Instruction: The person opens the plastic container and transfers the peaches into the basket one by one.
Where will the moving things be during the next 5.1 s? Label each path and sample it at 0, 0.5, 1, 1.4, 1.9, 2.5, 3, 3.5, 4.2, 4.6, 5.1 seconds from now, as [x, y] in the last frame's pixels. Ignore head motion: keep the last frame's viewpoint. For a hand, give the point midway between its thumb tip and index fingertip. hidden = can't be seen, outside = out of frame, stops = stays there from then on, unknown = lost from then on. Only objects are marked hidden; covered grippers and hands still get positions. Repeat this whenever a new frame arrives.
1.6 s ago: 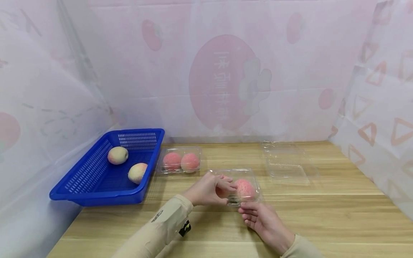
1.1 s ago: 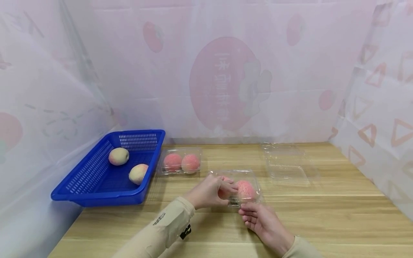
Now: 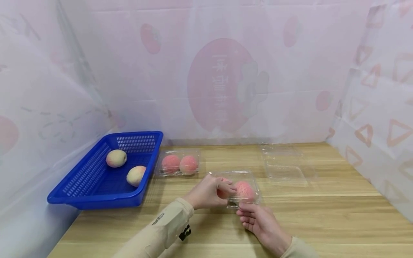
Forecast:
left hand: [226, 196] [226, 193] [225, 192] [225, 192] [224, 191] [222, 182] [222, 186] [223, 182] [224, 165] [218, 143] [217, 159]
right hand: [233, 204] [234, 205] [234, 206] [232, 206] [232, 207] [233, 206] [239, 202] [242, 203] [246, 211] stops

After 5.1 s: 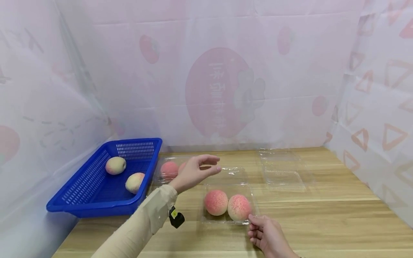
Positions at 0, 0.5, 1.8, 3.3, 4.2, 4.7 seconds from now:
left hand: [215, 164] [211, 182] [218, 201] stops

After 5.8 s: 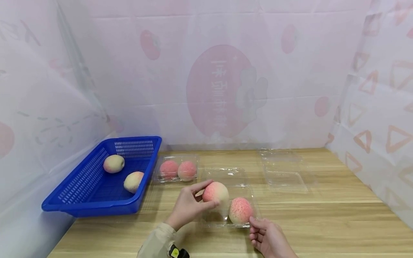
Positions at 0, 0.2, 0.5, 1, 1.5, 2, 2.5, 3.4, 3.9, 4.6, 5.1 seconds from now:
pink and yellow peach: [216, 196] [214, 193] [214, 192] [214, 193] [213, 192] [210, 187] [159, 165] [127, 183] [125, 187] [125, 189] [126, 195]
left hand: [211, 191] [208, 188] [206, 186] [206, 187] [206, 185] [202, 181] [150, 160] [120, 173] [124, 179] [124, 179] [128, 178]

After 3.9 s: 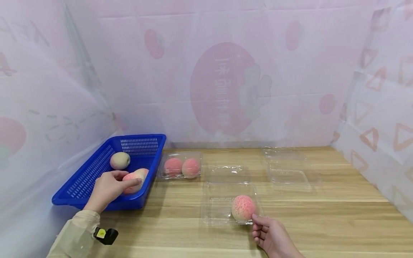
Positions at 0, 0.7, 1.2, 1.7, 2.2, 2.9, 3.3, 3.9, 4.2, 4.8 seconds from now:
left hand: [130, 176] [130, 176] [133, 175] [145, 166] [193, 183] [230, 193] [233, 195] [236, 202] [238, 206] [240, 207]

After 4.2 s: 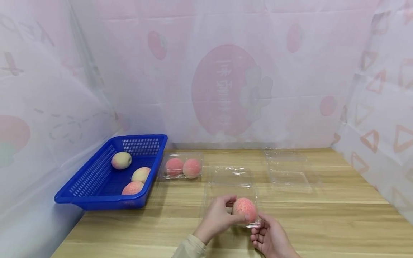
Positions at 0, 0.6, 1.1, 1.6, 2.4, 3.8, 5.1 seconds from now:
pink speckled peach: [245, 211] [244, 210] [244, 211] [243, 210] [242, 207] [240, 198] [231, 190]
left hand: [238, 206] [240, 207] [241, 208] [241, 208] [239, 204] [233, 194] [224, 185]

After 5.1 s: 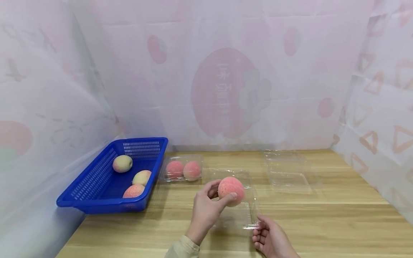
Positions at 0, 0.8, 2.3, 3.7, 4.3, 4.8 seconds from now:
pink speckled peach: [231, 191] [143, 167] [116, 187] [110, 196] stops
left hand: [224, 186] [140, 162] [111, 183] [171, 181] [194, 198] [196, 203]

